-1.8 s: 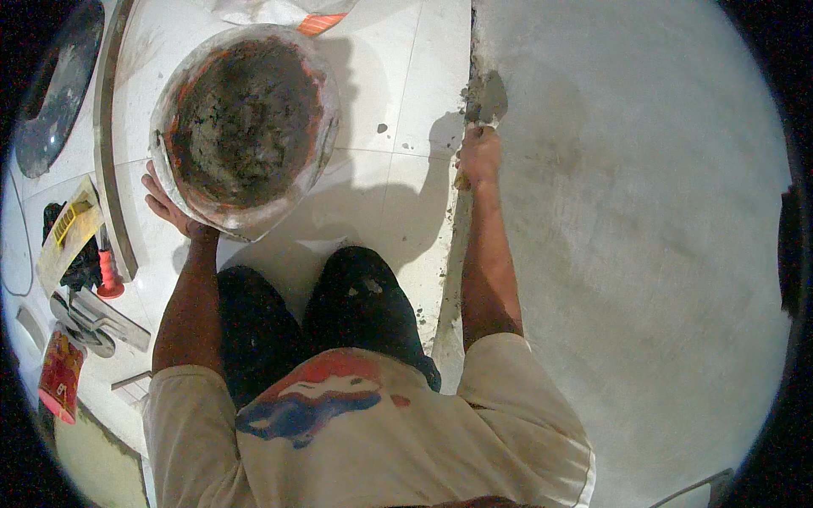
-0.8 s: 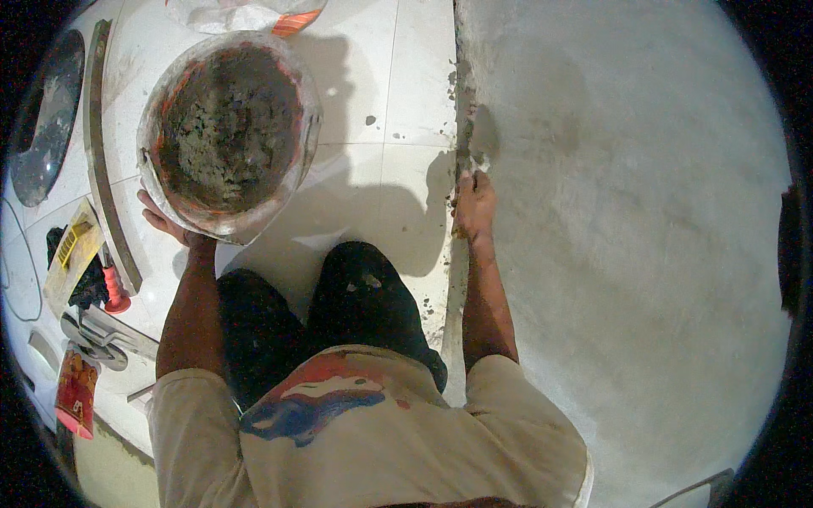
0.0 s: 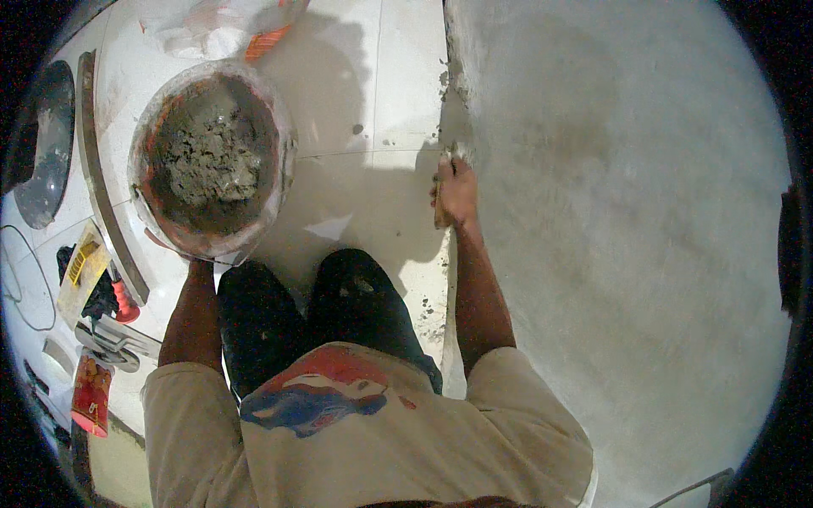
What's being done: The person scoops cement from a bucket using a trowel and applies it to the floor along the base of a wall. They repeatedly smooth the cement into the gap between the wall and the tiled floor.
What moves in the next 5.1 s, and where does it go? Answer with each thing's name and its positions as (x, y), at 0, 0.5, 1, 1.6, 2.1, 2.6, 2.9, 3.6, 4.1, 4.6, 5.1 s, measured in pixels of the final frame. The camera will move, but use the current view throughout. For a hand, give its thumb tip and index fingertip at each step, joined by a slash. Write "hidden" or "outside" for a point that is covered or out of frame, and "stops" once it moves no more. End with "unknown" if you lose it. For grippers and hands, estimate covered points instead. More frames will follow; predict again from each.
metal trowel with wooden handle: (455, 137) (462, 186) (466, 193) (466, 151) (460, 155) (453, 143) (456, 124) (294, 155) (268, 202) (403, 111) (453, 88)
bucket of cement: (213, 159) (213, 159) (213, 159) (213, 159) (213, 159) (213, 159) (213, 159) (263, 153) (283, 161) (216, 149) (219, 146)
left hand: (189, 199)/(155, 193) (187, 198)/(156, 193) (202, 190)/(166, 183) (202, 192)/(168, 185) (182, 214)/(162, 198) (162, 268)/(169, 244) (124, 206)/(134, 184) (190, 112)/(201, 97) (217, 120)/(224, 100) (122, 131)/(152, 113) (161, 174)/(145, 153)
right hand: (441, 159)/(439, 167) (454, 207)/(451, 213) (461, 209)/(460, 209) (463, 174)/(466, 178) (446, 181)/(452, 182) (436, 164)/(443, 167) (435, 145)/(438, 151) (348, 160)/(350, 150) (311, 222)/(304, 199) (396, 163)/(406, 151) (439, 109)/(437, 116)

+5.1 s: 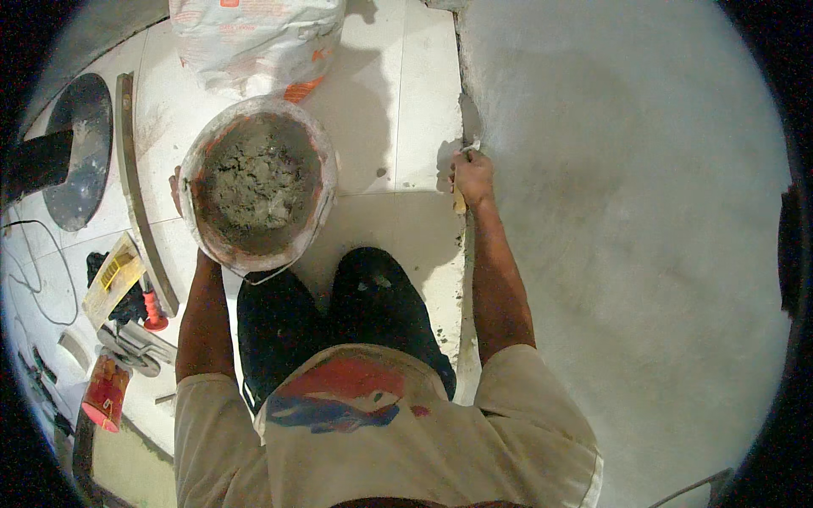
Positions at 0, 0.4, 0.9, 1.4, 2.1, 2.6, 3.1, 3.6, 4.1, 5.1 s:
metal trowel with wooden handle: (470, 132) (483, 129) (477, 108) (476, 117) (475, 140) (473, 111) (476, 103) (480, 134) (478, 153) (485, 165)
left hand: (199, 200)/(184, 178) (218, 177)/(190, 167) (221, 179)/(194, 165) (222, 177)/(196, 162) (221, 176)/(194, 162) (219, 175)/(193, 163) (218, 177)/(191, 164) (220, 176)/(193, 164) (224, 174)/(195, 159) (218, 177)/(190, 164)
right hand: (456, 152)/(455, 158) (461, 149)/(460, 161) (468, 126)/(467, 141) (465, 136)/(459, 148) (463, 160)/(462, 171) (462, 135)/(461, 143) (459, 122)/(458, 131) (463, 158)/(461, 166) (464, 174)/(460, 182) (472, 189)/(467, 202)

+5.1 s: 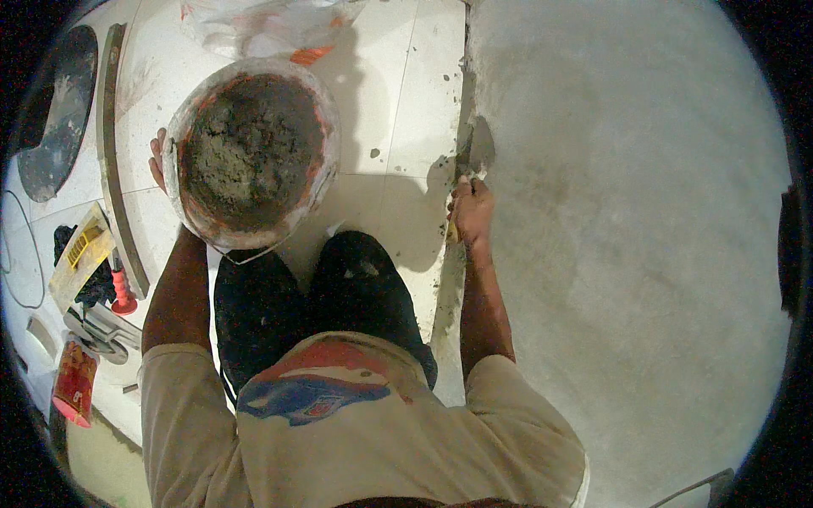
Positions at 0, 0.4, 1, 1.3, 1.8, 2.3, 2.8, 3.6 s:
metal trowel with wooden handle: (479, 156) (489, 142) (269, 183) (258, 197) (256, 157) (272, 172) (470, 92) (479, 64)
left hand: (201, 144)/(173, 128) (197, 147)/(175, 131) (214, 143)/(190, 119) (215, 142)/(188, 119) (216, 143)/(189, 118) (206, 144)/(185, 128) (209, 144)/(184, 125) (206, 141)/(183, 120)
right hand: (463, 178)/(457, 191) (471, 181)/(478, 179) (324, 186)/(324, 180) (317, 200)/(322, 197) (305, 170)/(307, 162) (312, 206)/(318, 182) (448, 121)/(456, 120) (464, 80)/(463, 88)

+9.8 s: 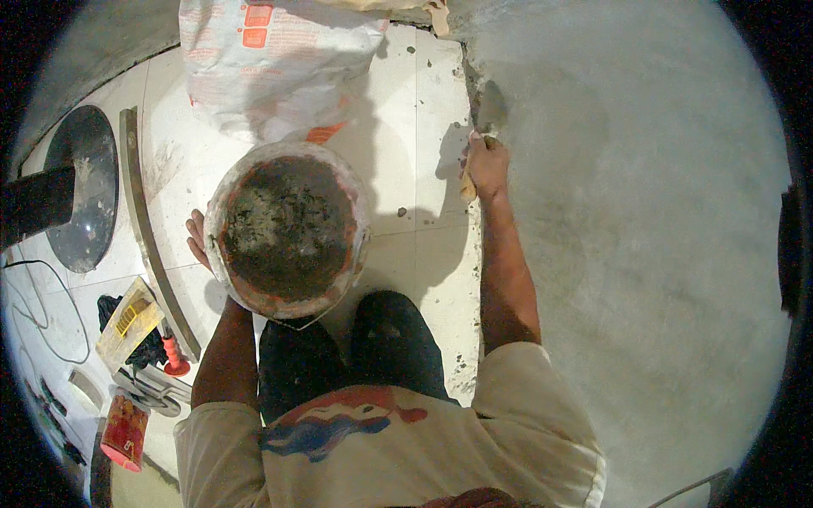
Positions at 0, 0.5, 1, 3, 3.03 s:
metal trowel with wooden handle: (490, 117) (470, 122) (461, 107) (491, 143) (486, 144)
right hand: (470, 136)/(466, 145) (453, 140)/(463, 146) (442, 126)/(458, 128) (477, 161)/(481, 169) (478, 162)/(482, 170)

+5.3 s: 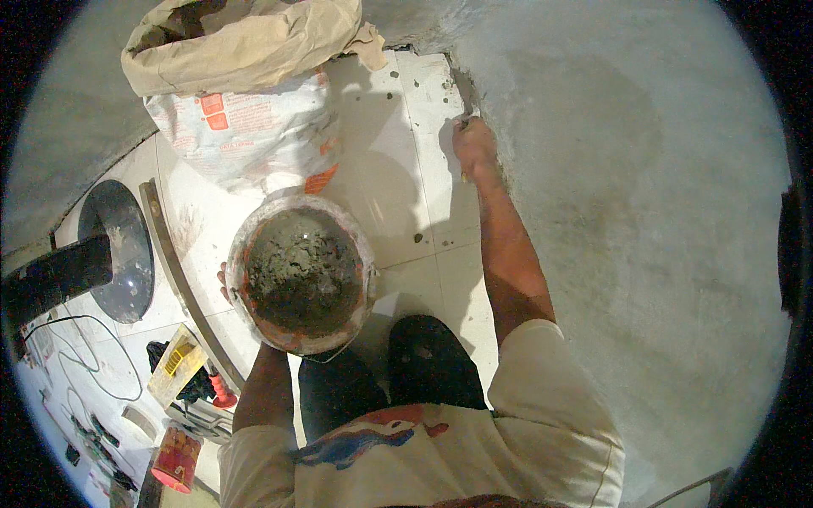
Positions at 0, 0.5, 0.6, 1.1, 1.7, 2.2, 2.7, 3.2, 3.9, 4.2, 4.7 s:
metal trowel with wooden handle: (467, 104) (481, 116) (473, 112) (492, 133) (492, 148) (489, 153) (481, 149) (501, 180) (518, 216) (425, 231) (300, 282)
right hand: (454, 124)/(464, 132) (468, 139)/(474, 145) (463, 136)/(469, 142) (485, 154)/(490, 161) (486, 171)/(491, 178) (479, 176)/(489, 182) (473, 172)/(484, 178) (493, 201)/(499, 209) (515, 240)/(520, 247) (471, 270)/(476, 251) (334, 283)/(340, 273)

